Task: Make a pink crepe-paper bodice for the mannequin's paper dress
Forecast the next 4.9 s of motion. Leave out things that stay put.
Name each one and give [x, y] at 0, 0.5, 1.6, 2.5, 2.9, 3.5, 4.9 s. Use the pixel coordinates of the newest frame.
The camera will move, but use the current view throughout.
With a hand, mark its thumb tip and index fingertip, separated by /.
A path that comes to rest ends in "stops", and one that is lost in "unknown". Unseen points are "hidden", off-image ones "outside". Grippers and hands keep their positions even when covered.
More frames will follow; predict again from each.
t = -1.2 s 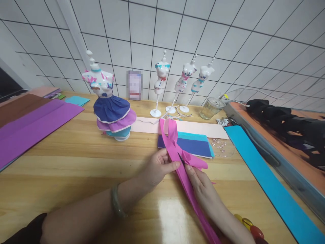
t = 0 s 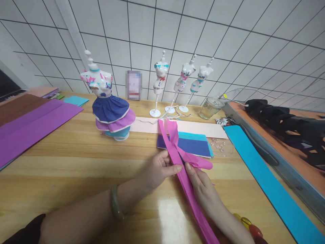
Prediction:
long narrow pink crepe-paper strip: [183, 178] [183, 178] [157, 185] hidden hidden [92, 186] [183, 208]
wide pink crepe-paper offcut: [189, 158] [196, 156] [172, 176] [154, 163] [180, 96] [166, 130] [166, 130]
yellow and black thread snips: [183, 161] [183, 162] [185, 160] [171, 134] [218, 95] [175, 175] [187, 178]
left hand: [184, 168]/[186, 156] [183, 166]/[183, 149] [162, 136]/[160, 135] unknown
right hand: [184, 162]/[179, 173] [186, 163]/[175, 164] [183, 163]/[187, 169] [156, 139]/[164, 140] [200, 90]/[199, 90] [173, 187]/[175, 176] [262, 227]/[277, 237]

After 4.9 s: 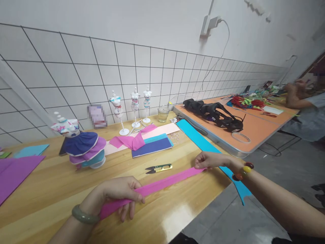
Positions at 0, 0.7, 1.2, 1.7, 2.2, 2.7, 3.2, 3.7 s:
long narrow pink crepe-paper strip: [157, 185] [151, 189] [152, 186] [153, 184] [154, 184] [155, 184] [157, 183] [154, 185]
left hand: [147, 201]/[144, 205] [98, 214]/[89, 234] [100, 215]/[85, 231] [128, 223]/[120, 197] [125, 227]/[118, 199] [125, 228]/[120, 199] unknown
right hand: [197, 169]/[205, 171] [192, 166]/[200, 166] [194, 159]/[195, 159] [184, 182]/[182, 165] [193, 175]/[194, 161] [194, 173]/[196, 158] [136, 232]/[132, 198] [179, 187]/[178, 168]

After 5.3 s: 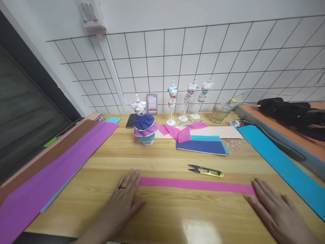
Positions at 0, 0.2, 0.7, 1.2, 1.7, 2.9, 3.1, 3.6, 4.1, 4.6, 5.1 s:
long narrow pink crepe-paper strip: [193, 184] [192, 185] [193, 185] [180, 186] [179, 186] [187, 175] [191, 170] [182, 149] [180, 146] [180, 150] [165, 132]
left hand: [141, 200]/[141, 175] [142, 201]/[141, 174] [142, 200]/[140, 175] [141, 199]/[140, 174] [140, 199]/[141, 175] [177, 176]/[177, 180] [182, 175]/[178, 178] [173, 148]/[171, 150] [169, 140]/[170, 128] [167, 144]/[171, 127] [144, 138]/[152, 131]
right hand: [254, 206]/[247, 190] [254, 206]/[249, 185] [202, 187]/[194, 181] [185, 185]/[187, 189] [183, 183]/[192, 190] [190, 172]/[196, 179] [191, 166]/[196, 173] [188, 157]/[183, 152] [185, 156]/[178, 160] [192, 144]/[176, 148] [162, 127]/[169, 132]

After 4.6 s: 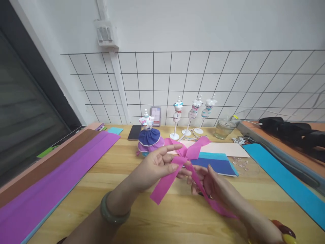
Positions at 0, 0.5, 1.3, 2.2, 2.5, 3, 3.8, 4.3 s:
long narrow pink crepe-paper strip: [193, 173] [177, 151] [157, 115] [155, 105] [156, 108] [155, 106] [156, 124] [156, 128]
wide pink crepe-paper offcut: [192, 150] [192, 150] [192, 150] [192, 150] [192, 150] [192, 150] [180, 151] [176, 150]
folded navy blue crepe paper: [213, 165] [213, 165] [213, 165] [213, 165] [213, 165] [213, 165] [190, 162] [189, 163]
left hand: [181, 166]/[183, 146] [156, 158]/[162, 149] [146, 133]/[145, 138] [146, 131]/[143, 137] [147, 131]/[143, 137] [146, 133]/[142, 138] [149, 136]/[144, 138] [150, 137]/[143, 138]
right hand: [204, 165]/[186, 168] [174, 146]/[180, 151] [156, 110]/[160, 114] [155, 102]/[155, 99] [153, 107]/[153, 103] [151, 106]/[153, 102] [150, 115]/[151, 112] [146, 130]/[145, 126]

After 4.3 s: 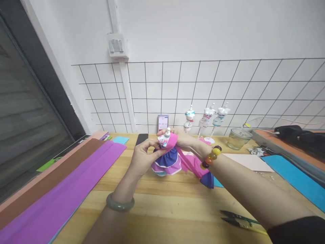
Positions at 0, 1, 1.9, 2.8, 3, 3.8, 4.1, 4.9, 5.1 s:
long narrow pink crepe-paper strip: [173, 140] [175, 145] [181, 153] [189, 158] [190, 158] [199, 166] [199, 165] [207, 166] [209, 172]
wide pink crepe-paper offcut: [194, 165] [196, 166] [208, 179] [226, 148] stops
mannequin with tiered paper skirt: [167, 155] [168, 159] [180, 181] [187, 184] [188, 183] [196, 192] [195, 193] stops
folded navy blue crepe paper: [207, 180] [209, 181] [219, 190] [221, 187] stops
left hand: [168, 151]/[159, 151] [170, 155]/[169, 151] [176, 165]/[179, 154] [182, 170]/[183, 153] [184, 172]/[184, 154] [192, 184]/[194, 163] [195, 186]/[195, 165] [190, 166]/[194, 163] [190, 165]/[193, 165]
right hand: [162, 143]/[160, 137] [163, 147]/[160, 143] [186, 162]/[174, 146] [193, 160]/[183, 158] [196, 160]/[185, 159] [203, 157]/[191, 155] [208, 154]/[196, 149] [225, 159]/[219, 153] [228, 169]/[225, 171]

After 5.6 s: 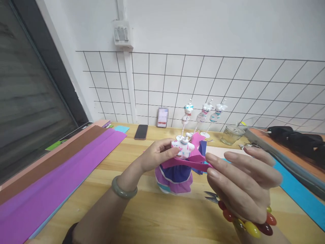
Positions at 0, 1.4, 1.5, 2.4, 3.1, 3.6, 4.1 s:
long narrow pink crepe-paper strip: [190, 163] [197, 148] [197, 148] [190, 150] [179, 148] stops
left hand: [181, 150]/[184, 152] [188, 166]/[188, 153] [188, 167]/[187, 154] [185, 169]/[187, 154] [180, 160]/[181, 136] [179, 161]/[179, 147] [179, 163]/[182, 148]
right hand: [213, 174]/[200, 174] [213, 140]/[209, 132] [215, 141]/[210, 131] [202, 139]/[195, 134] [182, 147]/[178, 152] stops

